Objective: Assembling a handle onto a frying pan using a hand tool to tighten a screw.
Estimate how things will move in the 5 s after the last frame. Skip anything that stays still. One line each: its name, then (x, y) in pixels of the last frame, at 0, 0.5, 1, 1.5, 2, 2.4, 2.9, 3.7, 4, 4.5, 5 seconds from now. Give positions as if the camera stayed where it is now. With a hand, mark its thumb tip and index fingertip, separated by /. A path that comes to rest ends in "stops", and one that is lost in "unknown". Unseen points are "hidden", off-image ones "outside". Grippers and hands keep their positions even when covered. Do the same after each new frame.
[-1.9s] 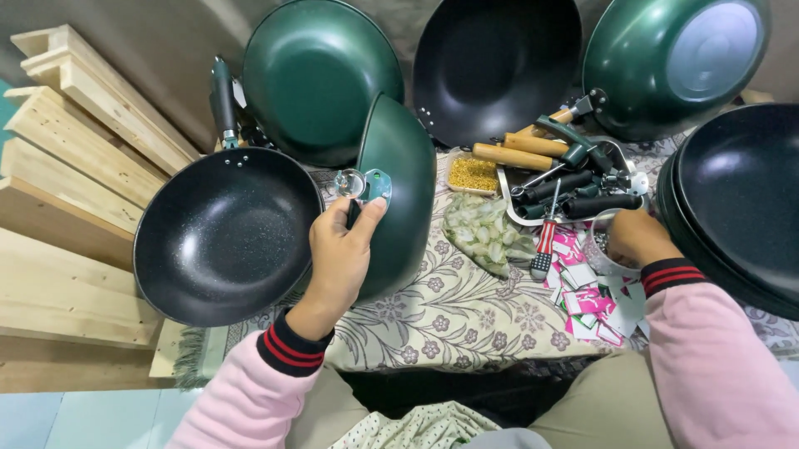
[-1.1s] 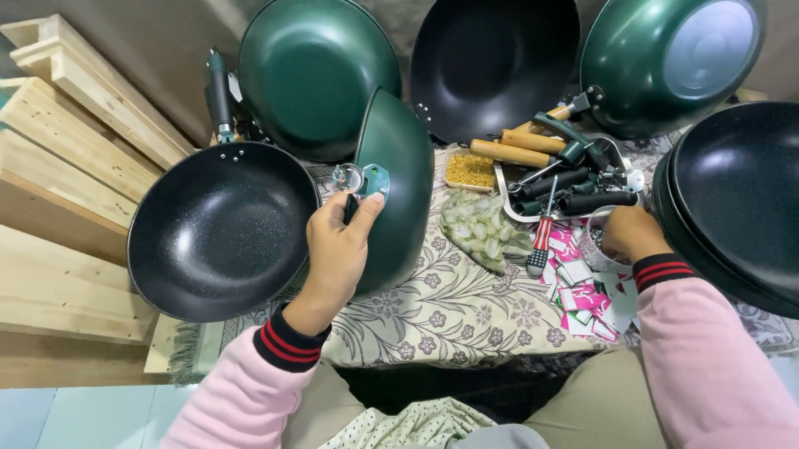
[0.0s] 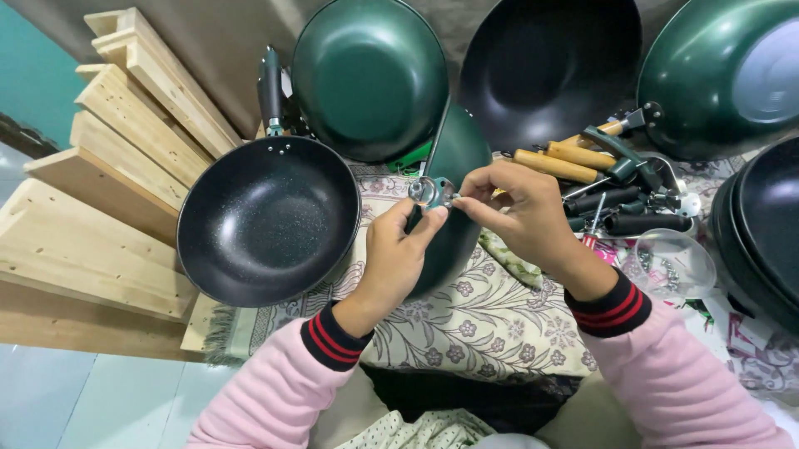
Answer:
left hand: (436, 208)/(431, 232) (436, 210)/(433, 230) (439, 212)/(439, 229) (439, 211)/(442, 227) (444, 201)/(446, 220) (436, 210)/(438, 226) (439, 208)/(439, 226) (440, 208)/(439, 226) (438, 207)/(439, 222) (446, 200)/(448, 218) (439, 209)/(438, 224)
right hand: (459, 200)/(463, 192) (461, 206)/(457, 205) (459, 207)/(453, 205) (456, 206)/(451, 199) (454, 206)/(450, 200) (453, 207)/(451, 202) (457, 212)/(459, 208) (460, 219)/(459, 203) (456, 220)/(452, 198) stops

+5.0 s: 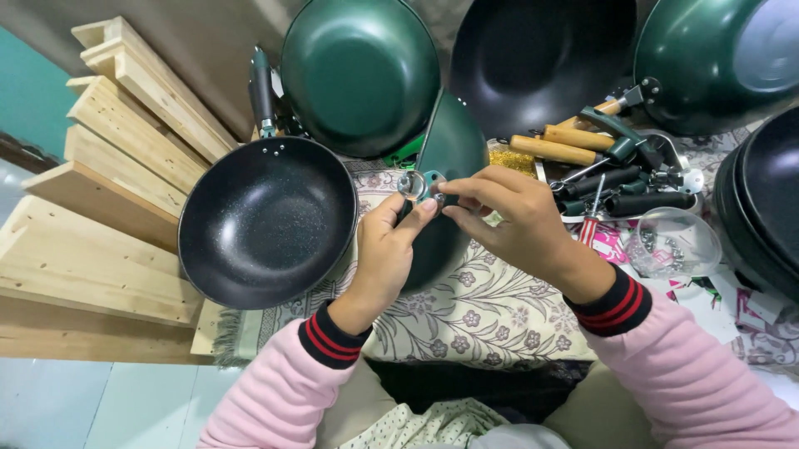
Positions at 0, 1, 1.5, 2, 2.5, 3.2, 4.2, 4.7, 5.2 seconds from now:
left hand: (433, 195)/(434, 211) (426, 195)/(440, 211) (423, 198)/(436, 207) (419, 196)/(430, 203) (419, 192)/(428, 198) stops

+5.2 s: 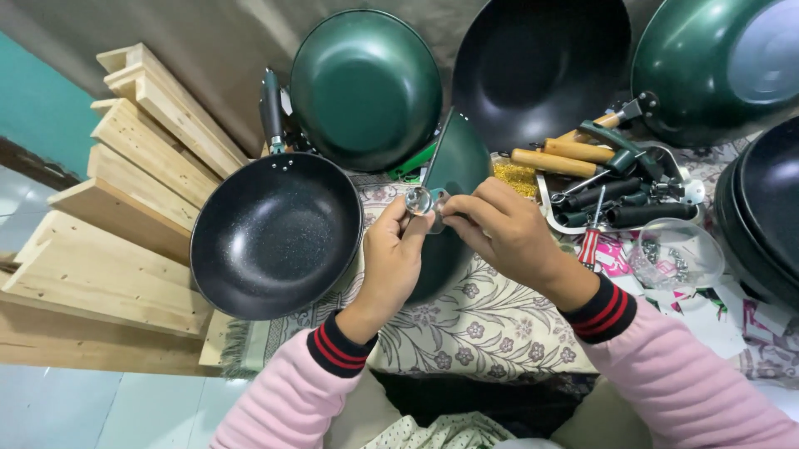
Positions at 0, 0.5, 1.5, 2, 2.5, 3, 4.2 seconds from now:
green frying pan: (449, 207) (448, 206) (453, 206) (452, 208) (454, 209) (466, 255) (458, 219)
black pan handle with metal bracket: (421, 205) (418, 203) (422, 202) (423, 205) (424, 206) (455, 230) (424, 217)
left hand: (421, 212)/(429, 218) (424, 208)/(432, 215) (426, 212)/(434, 217) (425, 214)/(432, 221) (425, 216)/(434, 223) (451, 232)/(460, 234) (427, 218)/(435, 225)
right hand: (445, 215)/(442, 207) (447, 213)/(440, 207) (449, 215)/(446, 206) (449, 218)/(447, 209) (455, 213)/(450, 201) (457, 209)/(456, 197) (454, 224)/(454, 220)

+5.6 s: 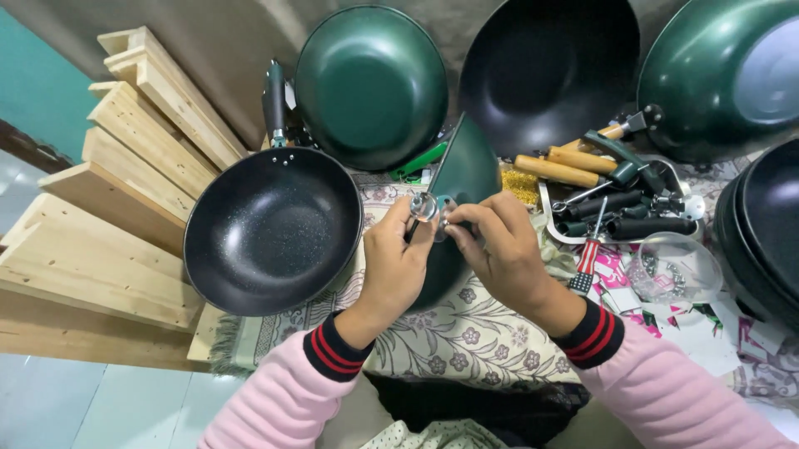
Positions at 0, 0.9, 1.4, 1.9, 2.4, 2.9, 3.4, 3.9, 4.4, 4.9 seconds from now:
left hand: (425, 210)/(427, 228) (423, 209)/(428, 223) (423, 209)/(426, 226) (422, 209)/(426, 223) (423, 211)/(430, 219) (422, 210)/(428, 218) (422, 209)/(427, 221) (422, 206)/(427, 221) (421, 208)/(399, 234) (426, 208)/(402, 237)
right hand: (451, 221)/(451, 213) (450, 218)/(449, 217) (453, 220)/(452, 215) (454, 218)/(447, 215) (449, 221)/(451, 217) (448, 222)/(452, 216) (448, 221)/(451, 215) (448, 220)/(451, 214) (611, 197)/(613, 183) (648, 253)/(647, 252)

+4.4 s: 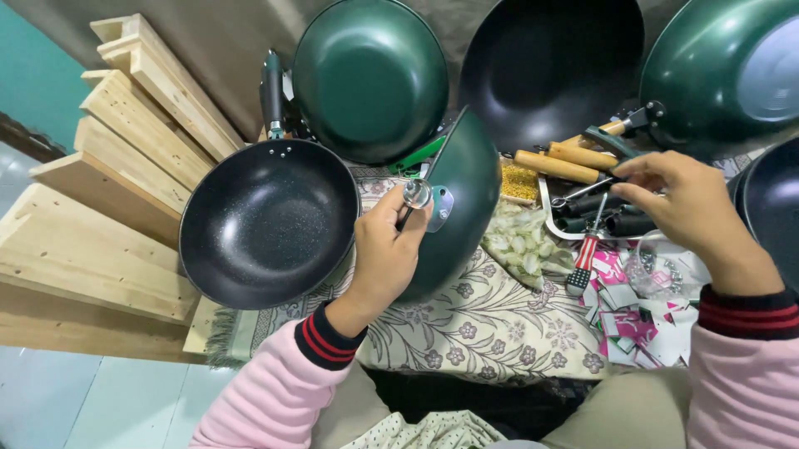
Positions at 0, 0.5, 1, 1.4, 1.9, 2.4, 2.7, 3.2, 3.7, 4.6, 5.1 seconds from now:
green frying pan: (454, 207) (461, 210) (460, 211) (462, 210) (469, 212) (473, 215) (476, 222) (480, 227) (480, 229) (478, 222) (463, 208)
black pan handle with metal bracket: (419, 198) (424, 200) (423, 201) (426, 202) (431, 207) (436, 210) (438, 213) (451, 224) (452, 224) (448, 213) (428, 194)
small metal nut: (443, 213) (448, 214) (447, 216) (449, 217) (453, 222) (456, 227) (458, 230) hidden hidden hidden hidden
small metal screw: hidden hidden hidden hidden hidden (596, 182) (485, 151) (460, 199) (451, 204) (444, 194) hidden
left hand: (426, 201)/(403, 228) (431, 202)/(406, 231) (432, 202)/(400, 232) (433, 204)/(406, 232) (439, 206)/(403, 233) (448, 211)/(437, 230) (451, 214)/(438, 230) (466, 225)/(446, 239) (455, 217)/(448, 237) (461, 216)/(437, 236) (437, 195)/(431, 217)
right hand: (616, 193)/(618, 178) (650, 249)/(649, 248) (662, 259)/(666, 254) (661, 260)/(664, 255) (647, 250)/(673, 245) (604, 182)/(612, 187) (488, 155)/(496, 146) (463, 197)/(460, 199) (454, 212)/(454, 214) (461, 197)/(440, 194) (465, 158)/(464, 135)

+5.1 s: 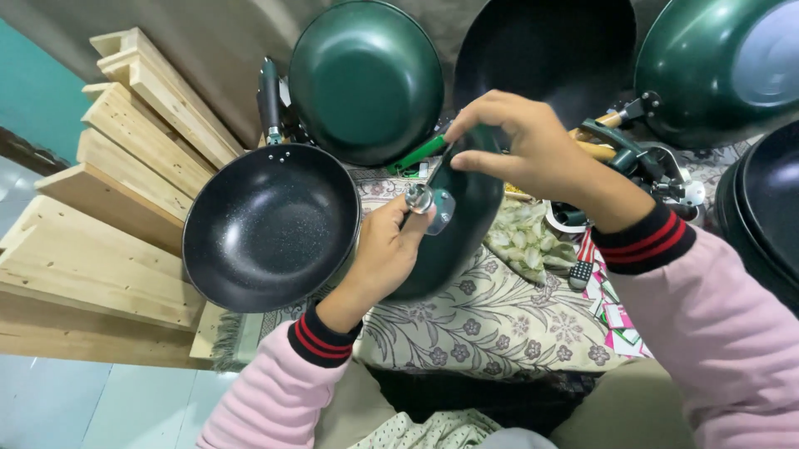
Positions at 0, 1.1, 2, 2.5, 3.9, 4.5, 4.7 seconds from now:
green frying pan: (456, 215) (414, 202) stops
black pan handle with metal bracket: (421, 202) (373, 184) (377, 184) (376, 183) (378, 187) stops
left hand: (429, 203)/(426, 225) (387, 191)/(396, 197) (389, 192)/(399, 195) (390, 192)/(398, 195) (391, 194)/(401, 200) stops
right hand: (455, 167)/(454, 144) (661, 272)/(672, 257) (646, 256)/(655, 263) (657, 264)/(656, 265) (667, 274)/(662, 276) (660, 269)/(658, 276) (668, 274)/(659, 276)

